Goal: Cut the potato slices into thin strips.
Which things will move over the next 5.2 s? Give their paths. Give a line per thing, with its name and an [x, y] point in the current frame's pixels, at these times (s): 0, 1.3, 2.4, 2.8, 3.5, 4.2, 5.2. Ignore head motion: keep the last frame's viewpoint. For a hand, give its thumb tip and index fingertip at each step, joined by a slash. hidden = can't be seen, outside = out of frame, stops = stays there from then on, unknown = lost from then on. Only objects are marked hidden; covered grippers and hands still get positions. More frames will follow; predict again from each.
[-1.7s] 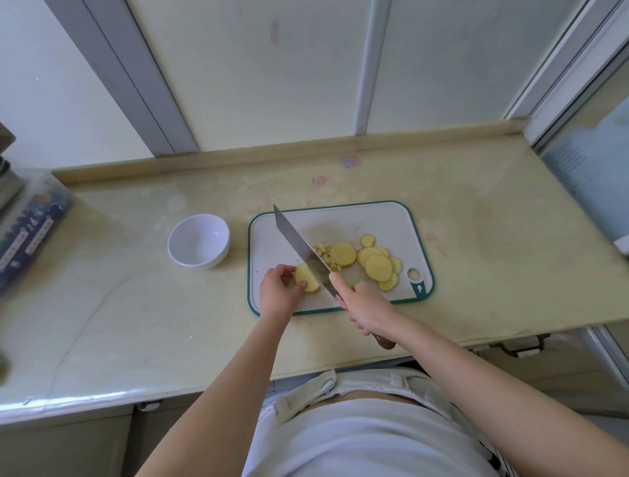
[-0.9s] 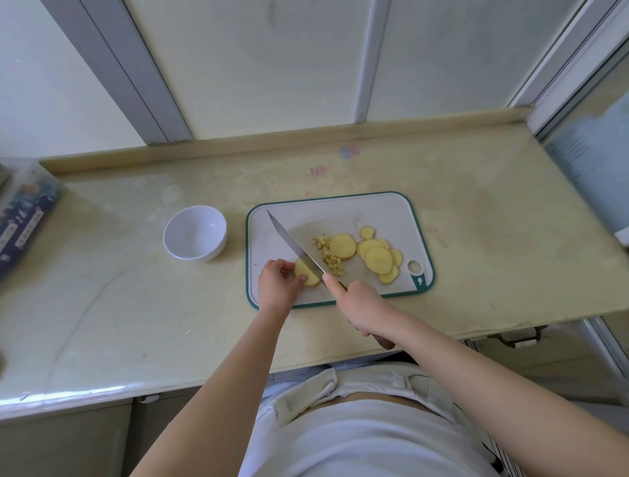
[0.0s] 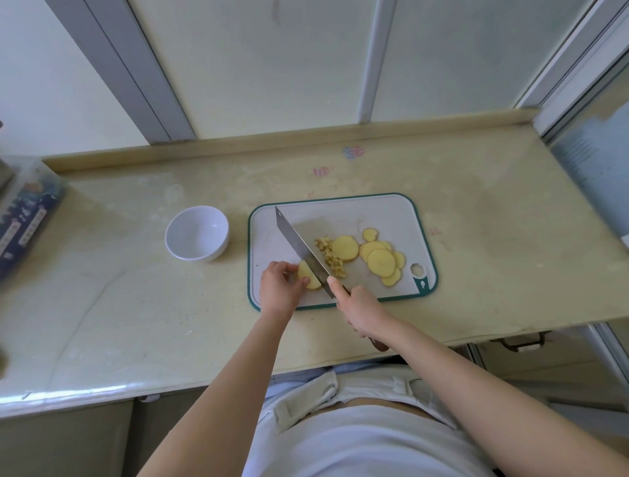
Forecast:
right hand: [328, 275]/[347, 306] [328, 284]/[347, 308] [317, 268]/[338, 299] [316, 260]/[338, 290] [323, 277]/[346, 306] [317, 272]/[337, 303] [321, 266]/[343, 295]

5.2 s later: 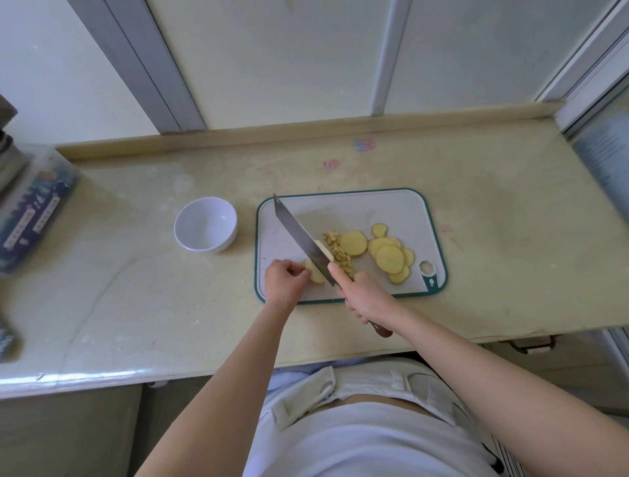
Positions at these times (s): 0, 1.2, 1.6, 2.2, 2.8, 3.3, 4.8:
right hand: [329, 262]/[350, 291] [325, 266]/[345, 298] [320, 266]/[342, 296] [324, 262]/[343, 292] [330, 269]/[353, 300] [333, 275]/[355, 306] [329, 262]/[348, 293]

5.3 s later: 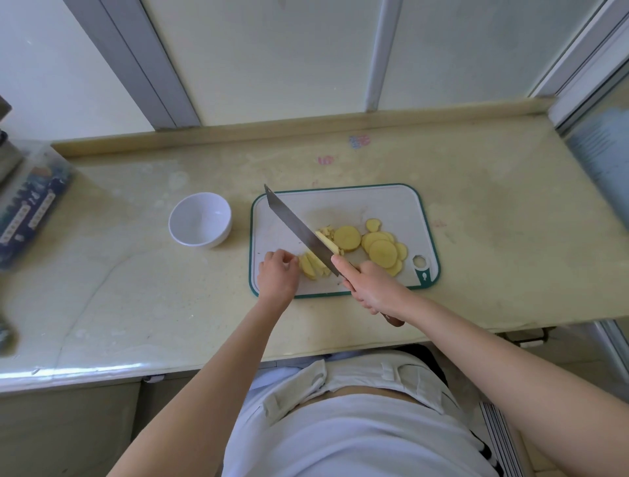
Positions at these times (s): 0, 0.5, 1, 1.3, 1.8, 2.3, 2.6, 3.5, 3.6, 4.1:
cleaver with a wooden handle: [308, 237] [310, 252] [324, 283] [323, 284] [325, 280] [301, 295] [300, 301] [328, 222] stops
stack of yellow potato slices: [313, 265] [312, 266] [318, 267] [317, 264] [316, 257] [318, 257] [316, 257] [315, 259] [317, 259] [317, 253]
left hand: [292, 255]/[291, 258] [319, 269]/[312, 228] [325, 311]/[335, 267] [306, 307]/[329, 275] [318, 307]/[322, 285] [313, 276]/[312, 265] [308, 270]/[301, 266] [298, 243]/[277, 242] [315, 250]/[281, 246] [331, 253]/[297, 249]
right hand: [331, 254]/[356, 284] [329, 279]/[359, 295] [317, 303]/[346, 299] [316, 307]/[347, 304] [321, 298]/[349, 295] [322, 311]/[346, 293] [325, 326]/[355, 308] [341, 248]/[356, 278] stops

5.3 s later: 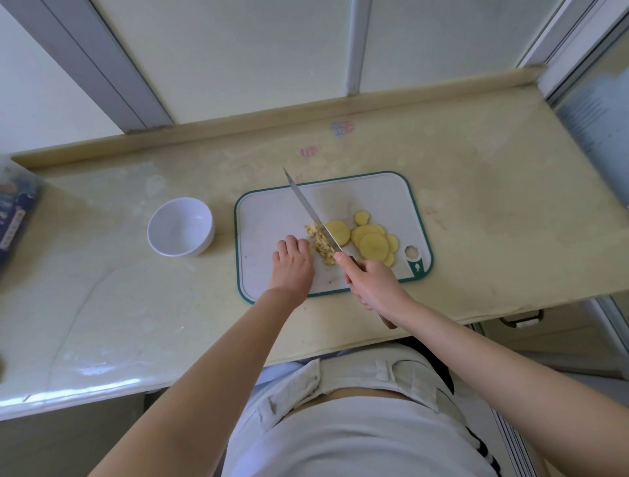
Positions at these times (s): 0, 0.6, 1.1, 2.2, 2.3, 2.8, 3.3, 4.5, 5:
cleaver with a wooden handle: [318, 223] [314, 228] [303, 235] [307, 237] [305, 237] [303, 235] [305, 233] [312, 230] [307, 236]
stack of yellow potato slices: [303, 251] [299, 255] [287, 259] [288, 257] [287, 258] [296, 256] [300, 256] hidden [307, 254]
left hand: [296, 260]/[301, 244] [301, 261]/[296, 226] [291, 271]/[273, 235] [301, 265]/[277, 230] [295, 270]/[269, 236] [307, 261]/[286, 233] [301, 268]/[288, 255] [312, 248]/[301, 237] [307, 254]/[302, 250]
right hand: [334, 252]/[350, 282] [329, 258]/[343, 288] [318, 265]/[331, 294] [321, 265]/[333, 294] [320, 264]/[332, 293] [318, 261]/[331, 291] [321, 260]/[335, 289] [327, 258]/[341, 291] [323, 260]/[336, 293]

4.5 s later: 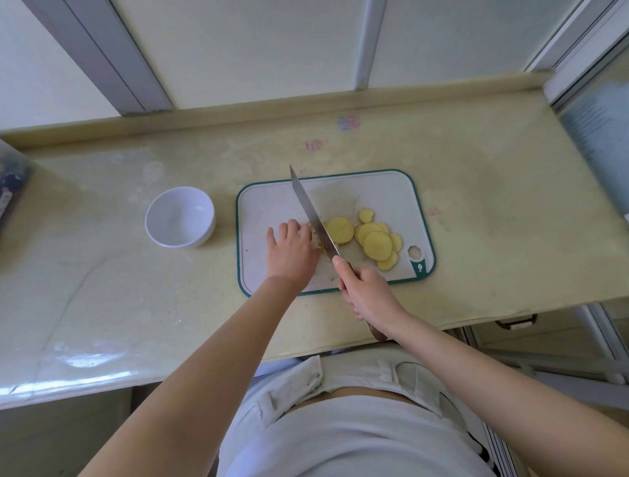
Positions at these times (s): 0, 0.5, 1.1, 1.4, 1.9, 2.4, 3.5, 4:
cleaver with a wooden handle: [318, 226] [313, 232] [316, 229] [309, 228] [307, 229] [307, 230] [296, 232] [297, 227]
left hand: [315, 244]/[304, 233] [310, 250]/[305, 246] [311, 252]/[307, 249] [311, 260]/[295, 227] [298, 264]/[289, 244] [297, 269]/[289, 248] [296, 265]/[289, 247] [298, 271]/[291, 250]
right hand: [333, 255]/[345, 290] [328, 258]/[341, 291] [331, 253]/[346, 288] [325, 253]/[342, 287] [323, 253]/[341, 289] [323, 256]/[342, 293] [314, 257]/[334, 292] [314, 252]/[331, 289]

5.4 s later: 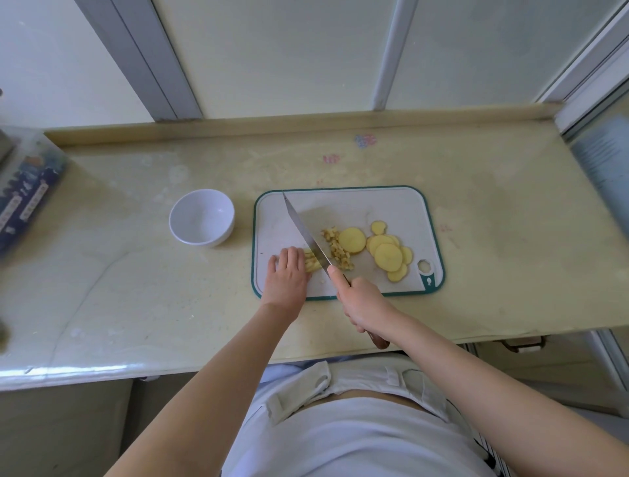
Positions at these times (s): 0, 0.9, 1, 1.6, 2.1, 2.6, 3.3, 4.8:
cleaver with a wooden handle: [313, 245] [315, 246] [317, 245] [314, 248] [308, 249] [305, 250] [324, 237] [317, 250]
right hand: [329, 264]/[346, 298] [331, 269]/[347, 304] [332, 266]/[348, 300] [331, 269]/[348, 304] [324, 272]/[344, 310] [321, 274]/[341, 310] [338, 256]/[353, 286] [334, 269]/[356, 299]

